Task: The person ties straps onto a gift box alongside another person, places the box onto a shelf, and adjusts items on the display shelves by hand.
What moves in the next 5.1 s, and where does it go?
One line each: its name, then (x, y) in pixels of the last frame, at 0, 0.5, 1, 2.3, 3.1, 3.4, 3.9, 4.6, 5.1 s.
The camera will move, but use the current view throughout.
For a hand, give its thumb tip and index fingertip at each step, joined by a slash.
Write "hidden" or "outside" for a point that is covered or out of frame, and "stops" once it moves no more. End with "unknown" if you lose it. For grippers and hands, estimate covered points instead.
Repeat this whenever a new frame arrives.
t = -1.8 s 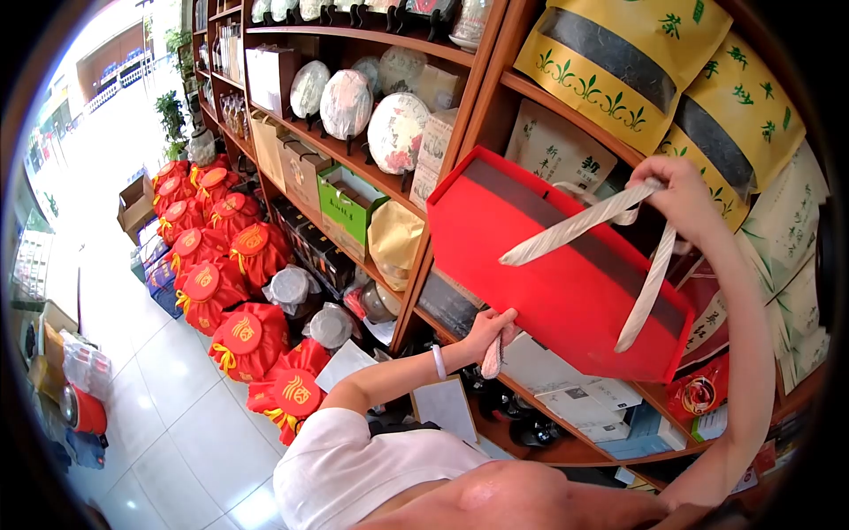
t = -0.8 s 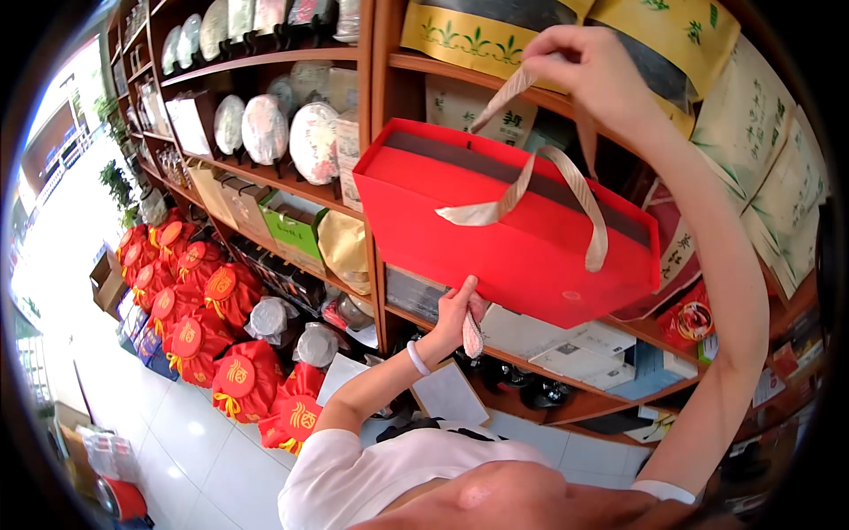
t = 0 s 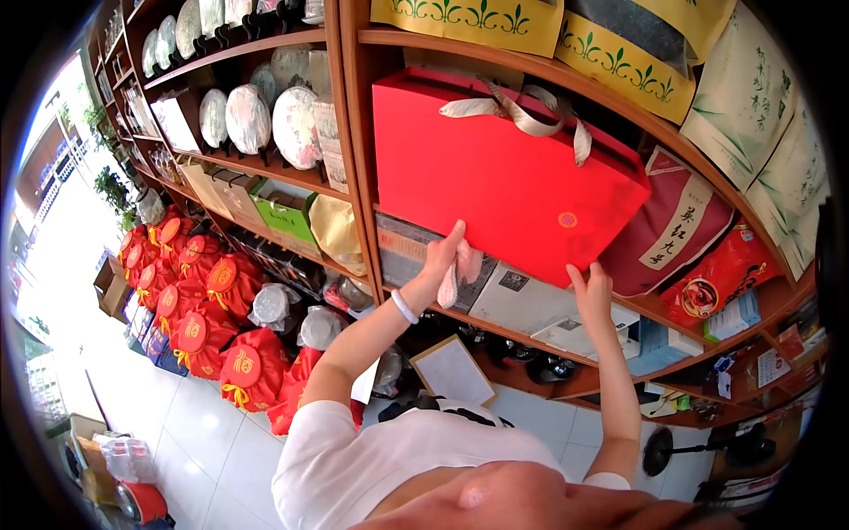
red gift bag with beige straps: (501, 179) (496, 168) (494, 163) (468, 174) stops
folded pale pink cloth: (455, 276) (437, 264) (403, 238) (392, 305) (307, 491) (287, 493) (211, 508) (153, 421) (153, 352)
left hand: (459, 224)/(462, 249) (439, 210)/(447, 228) (411, 187)/(382, 170) (398, 266)/(402, 258) (288, 467)/(294, 470) (274, 469)/(279, 471) (199, 495)/(200, 499) (145, 408)/(149, 413) (151, 337)/(155, 340)
right hand: (569, 267)/(581, 259) (562, 249)/(569, 254) (562, 235)/(565, 224) (570, 244)/(569, 245) (553, 277)/(568, 262) (451, 412)/(451, 418) (258, 420)/(261, 424) (244, 371)/(248, 374) (266, 393)/(268, 398)

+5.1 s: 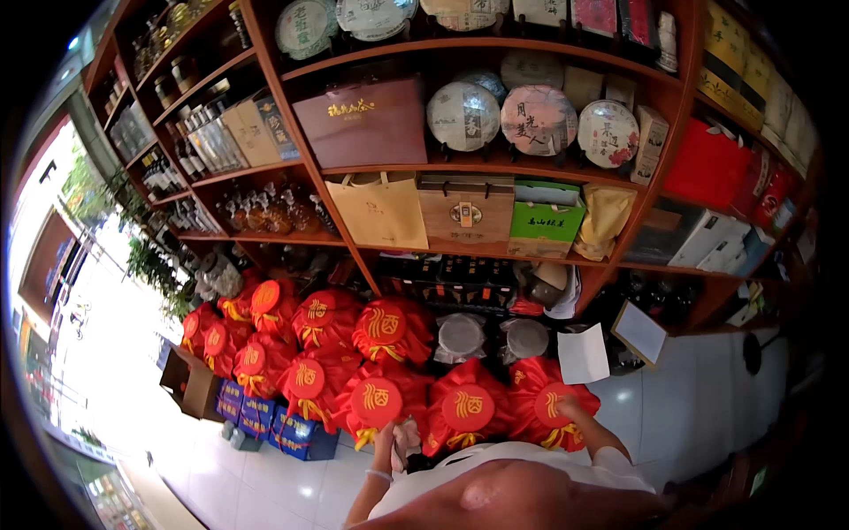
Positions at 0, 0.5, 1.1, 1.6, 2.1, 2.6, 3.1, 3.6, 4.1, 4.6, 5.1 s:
folded pale pink cloth: (405, 440) (389, 310) (411, 222) (427, 218) (438, 206) (425, 182) stops
left hand: (393, 422)/(398, 424) (407, 276)/(404, 280) (424, 187)/(424, 163) (434, 189)/(432, 163) (442, 181)/(441, 176) (445, 177)/(446, 176) stops
right hand: (554, 405)/(557, 408) (500, 426)/(501, 430) (518, 440)/(517, 445) (525, 440)/(524, 444) (532, 431)/(531, 434) (526, 440)/(526, 444) (556, 264)/(549, 268) (484, 22)/(482, 30) (474, 15)/(482, 20) (472, 10)/(485, 11) (475, 16)/(485, 13)

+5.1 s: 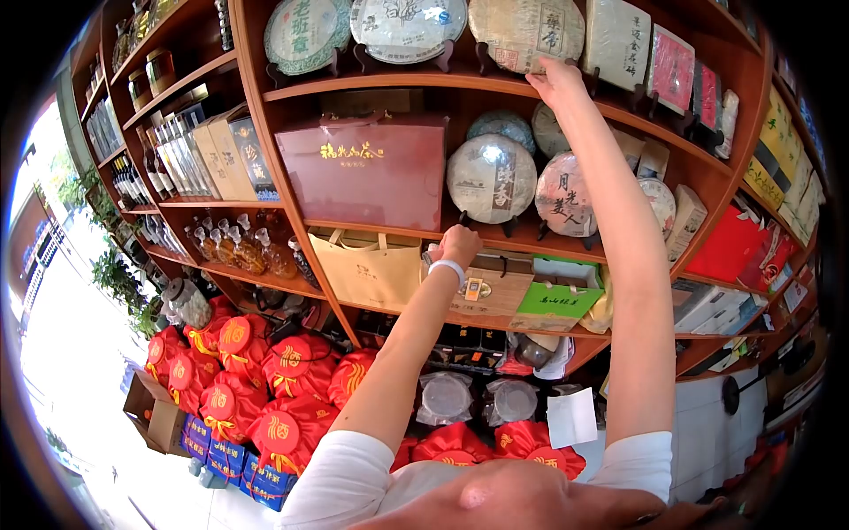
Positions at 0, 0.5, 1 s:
right hand: (537, 55)/(545, 53) (539, 52)/(541, 58) outside

